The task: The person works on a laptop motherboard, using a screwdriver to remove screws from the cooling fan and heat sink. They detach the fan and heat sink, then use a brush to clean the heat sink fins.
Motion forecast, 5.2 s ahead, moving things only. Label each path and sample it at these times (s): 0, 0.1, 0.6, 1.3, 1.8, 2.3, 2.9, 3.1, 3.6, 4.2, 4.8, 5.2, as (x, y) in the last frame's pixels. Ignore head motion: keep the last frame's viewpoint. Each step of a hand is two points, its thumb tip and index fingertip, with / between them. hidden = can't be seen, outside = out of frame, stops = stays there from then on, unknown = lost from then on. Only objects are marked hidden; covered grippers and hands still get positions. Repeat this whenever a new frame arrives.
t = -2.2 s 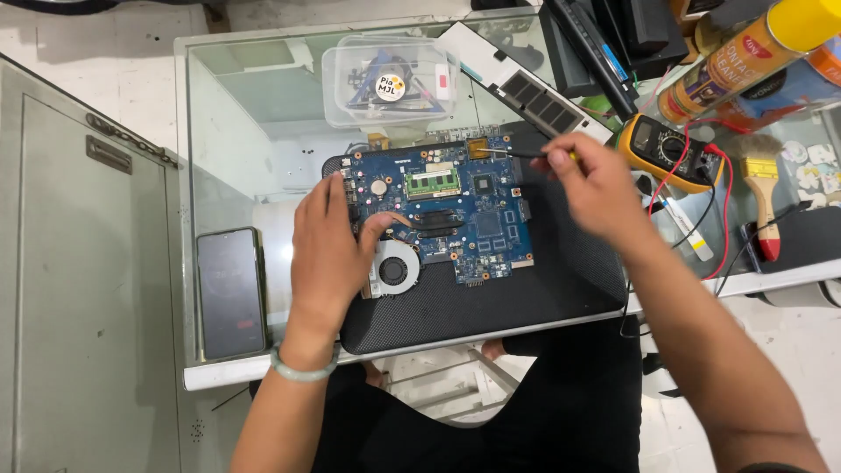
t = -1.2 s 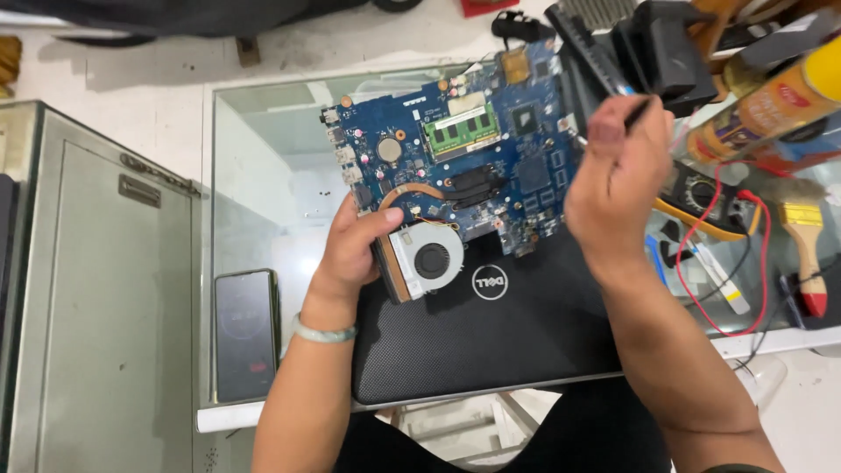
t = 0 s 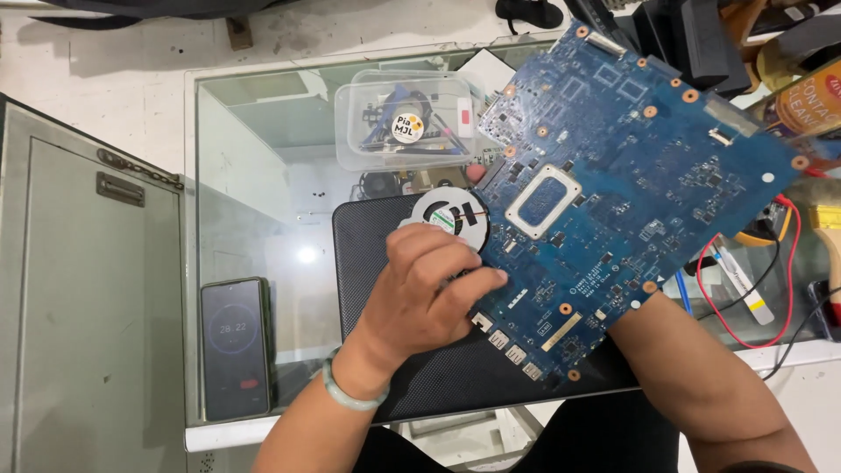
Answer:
blue laptop motherboard with fan: (620, 197) (627, 197) (644, 191) (634, 185) (430, 124) (442, 131) (462, 139) (462, 139) (501, 162) (494, 164) (489, 174) (493, 190)
black screwdriver with yellow cap: hidden hidden hidden hidden (544, 182) (518, 225) (524, 221) (523, 222) (531, 232) (523, 229) (517, 234) (521, 242)
left hand: (473, 265)/(499, 272) (463, 265)/(488, 261) (472, 248)/(503, 240) (516, 260)/(534, 246) (398, 204)/(409, 171) (423, 213)/(425, 184) (437, 220)/(442, 219) (439, 220)/(439, 197) (458, 229)/(465, 185) (449, 237)/(461, 199) (457, 237)/(474, 215) (464, 261)/(464, 214)
right hand: (594, 173)/(582, 159) (590, 172)/(577, 158) (561, 185)/(551, 178) (548, 177)/(524, 168) (537, 185)/(520, 184) (510, 215)/(504, 225) (524, 204)/(510, 234) (523, 204)/(510, 237) (516, 215)/(509, 246) (517, 220)/(509, 253) (513, 231)/(518, 229) (523, 240)/(534, 239)

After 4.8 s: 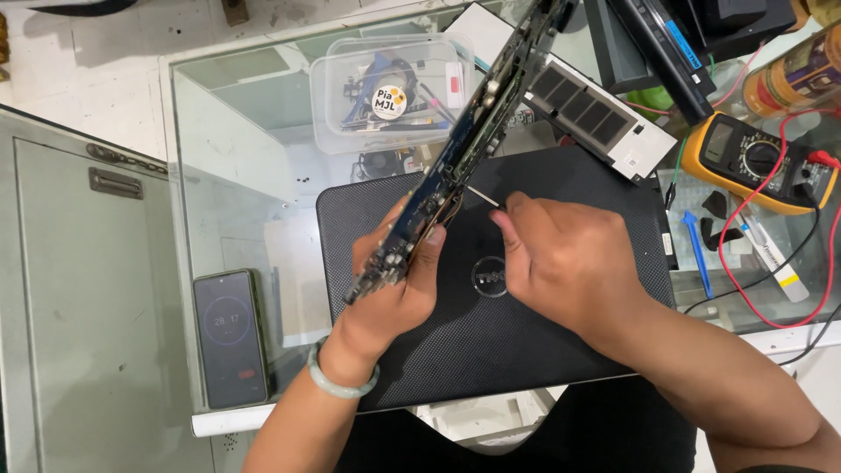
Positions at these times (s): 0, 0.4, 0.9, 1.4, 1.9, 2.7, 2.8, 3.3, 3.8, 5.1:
blue laptop motherboard with fan: (467, 147) (470, 166) (481, 180) (491, 185) (475, 176) (422, 107) (428, 111) (417, 101) (454, 141) (373, 123)
black screwdriver with yellow cap: (507, 212) (512, 220) (515, 222) (517, 225) (514, 221) (526, 217) (524, 214) (520, 215) (545, 213) (492, 251)
left hand: (435, 220)/(451, 195) (443, 247)/(438, 195) (452, 251)/(451, 200) (457, 248)/(457, 203) (448, 243)/(451, 199) (383, 239)/(403, 191) (391, 243)/(403, 197) (425, 252)/(410, 211) (436, 260)/(452, 232) (425, 235)/(422, 201)
right hand: (502, 209)/(508, 205) (513, 218)/(526, 216) (507, 227)/(532, 255) (509, 234)/(528, 247) (511, 219)/(524, 214) (481, 234)/(496, 227) (478, 230)/(493, 226) (473, 223)/(482, 218) (502, 218)/(513, 220) (481, 241)/(458, 186)

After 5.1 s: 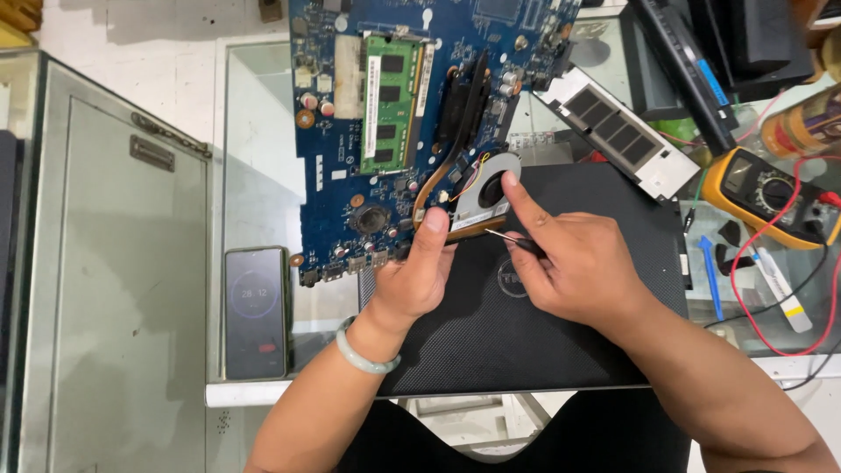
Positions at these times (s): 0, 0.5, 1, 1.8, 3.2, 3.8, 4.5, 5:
blue laptop motherboard with fan: (431, 116) (447, 116) (492, 155) (516, 162) (538, 173) (521, 174) (520, 164) (504, 152)
black screwdriver with yellow cap: (530, 246) (592, 221) (573, 211) (574, 214) (563, 217) (569, 222) (567, 231) (648, 238)
left hand: (463, 227)/(465, 194) (457, 240)/(455, 214) (485, 220)/(479, 170) (487, 244)/(501, 190) (490, 239)/(503, 183) (498, 252)/(497, 195) (488, 258)/(487, 237) (424, 256)/(469, 235)
right hand: (519, 237)/(506, 181) (604, 231)/(569, 183) (570, 202)/(554, 203) (572, 207)/(562, 211) (561, 202)/(547, 235) (562, 220)/(576, 248) (560, 231)/(568, 222) (632, 231)/(627, 218)

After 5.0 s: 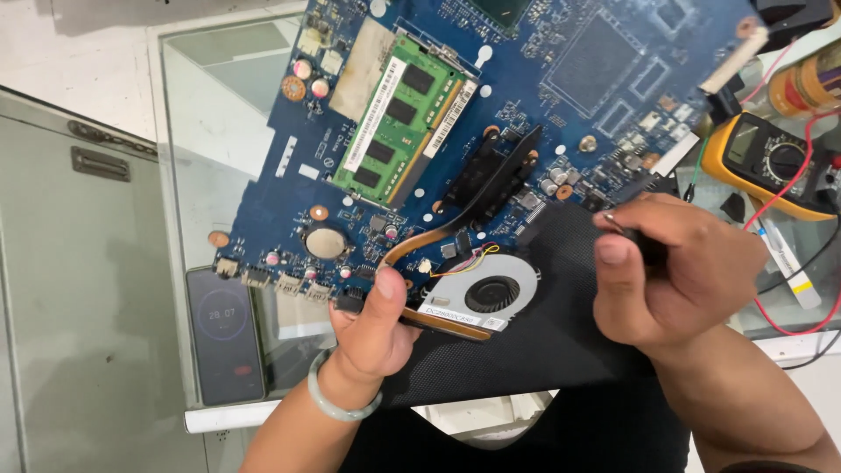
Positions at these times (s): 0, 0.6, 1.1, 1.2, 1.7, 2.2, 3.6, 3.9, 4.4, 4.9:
blue laptop motherboard with fan: (473, 142) (483, 137) (519, 164) (532, 166) (533, 193) (533, 205) (468, 123) (466, 126) (464, 130) (446, 174)
black screwdriver with yellow cap: (637, 240) (714, 238) (629, 249) (643, 234) (621, 216) (630, 217) (579, 236) (562, 247) (547, 246) (698, 99)
left hand: (391, 269)/(444, 236) (385, 262)/(427, 252) (393, 286)/(400, 277) (395, 282)/(407, 280) (423, 309)/(402, 303) (424, 314)/(436, 288) (420, 238)/(424, 223) (418, 242)/(418, 211) (419, 243)/(420, 216) (403, 204)/(394, 160)
right hand: (618, 236)/(614, 216) (690, 242)/(682, 223) (586, 199)/(592, 176) (589, 197)/(599, 183) (562, 207)/(592, 198) (573, 206)/(594, 204) (560, 235)/(587, 217) (551, 254)/(573, 242) (541, 253)/(558, 236) (705, 115)/(719, 101)

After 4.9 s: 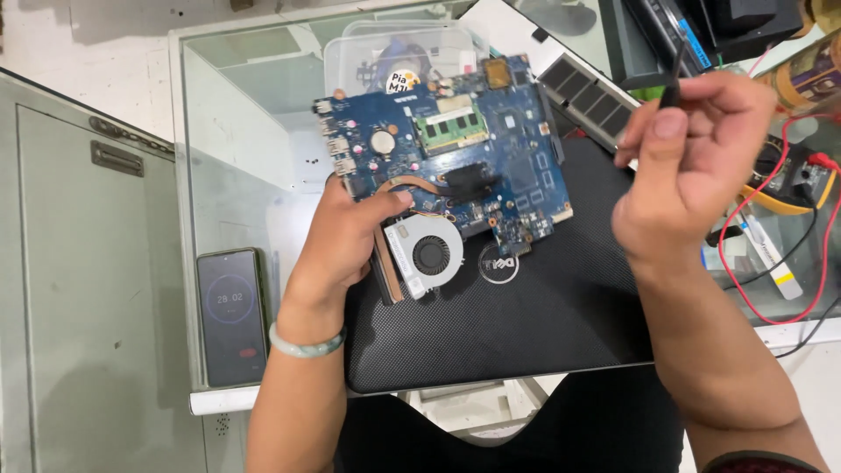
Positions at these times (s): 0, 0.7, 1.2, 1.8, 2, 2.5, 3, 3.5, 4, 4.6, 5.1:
blue laptop motherboard with fan: (447, 168) (466, 209) (469, 228) stops
black screwdriver with yellow cap: (670, 95) (536, 178) (519, 209) (534, 194) (520, 210) (508, 210) (572, 175) (560, 178) (538, 194) (488, 239) (484, 240)
left hand: (406, 195)/(398, 155) (408, 212)/(373, 226) (396, 226)/(371, 265) (423, 195)/(418, 175) (453, 209)/(456, 205) (462, 221)/(454, 226) (418, 185)/(419, 188) (452, 204)/(459, 196) (456, 225)/(460, 222) (474, 262)/(486, 252) (469, 255)/(483, 252)
right hand: (676, 107)/(689, 97) (520, 176)/(519, 167) (489, 207)/(482, 205) (516, 190)/(523, 189) (501, 204)/(508, 204) (517, 206)/(504, 206) (602, 167)/(576, 161) (596, 167)/(569, 163) (540, 200)/(525, 187) (468, 249)/(466, 240) (468, 241)/(469, 229)

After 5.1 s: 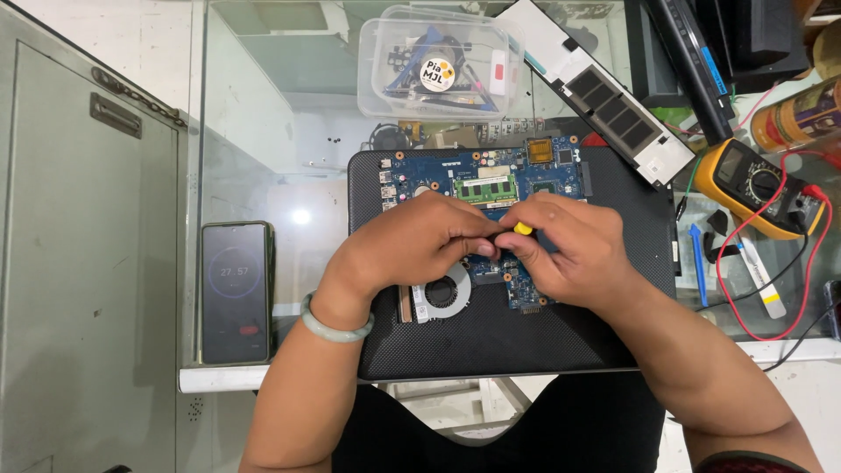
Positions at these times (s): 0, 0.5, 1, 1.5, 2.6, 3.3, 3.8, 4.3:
black screwdriver with yellow cap: (516, 233) (514, 232) (504, 247) (498, 251) (483, 254) hidden hidden (655, 242)
left hand: (495, 247)/(507, 246) (496, 248)/(504, 252) (496, 254)/(517, 258) (494, 252)/(506, 260) (492, 261)/(502, 263) (491, 261)/(497, 263) (489, 253)/(501, 238) (456, 197)/(452, 156)
right hand: (501, 231)/(501, 221) (499, 232)/(500, 226) (493, 245)/(482, 224) (487, 247)/(479, 220) (477, 254)/(477, 245) (486, 244)/(474, 249) (495, 224)/(485, 222) (665, 251)/(673, 255)

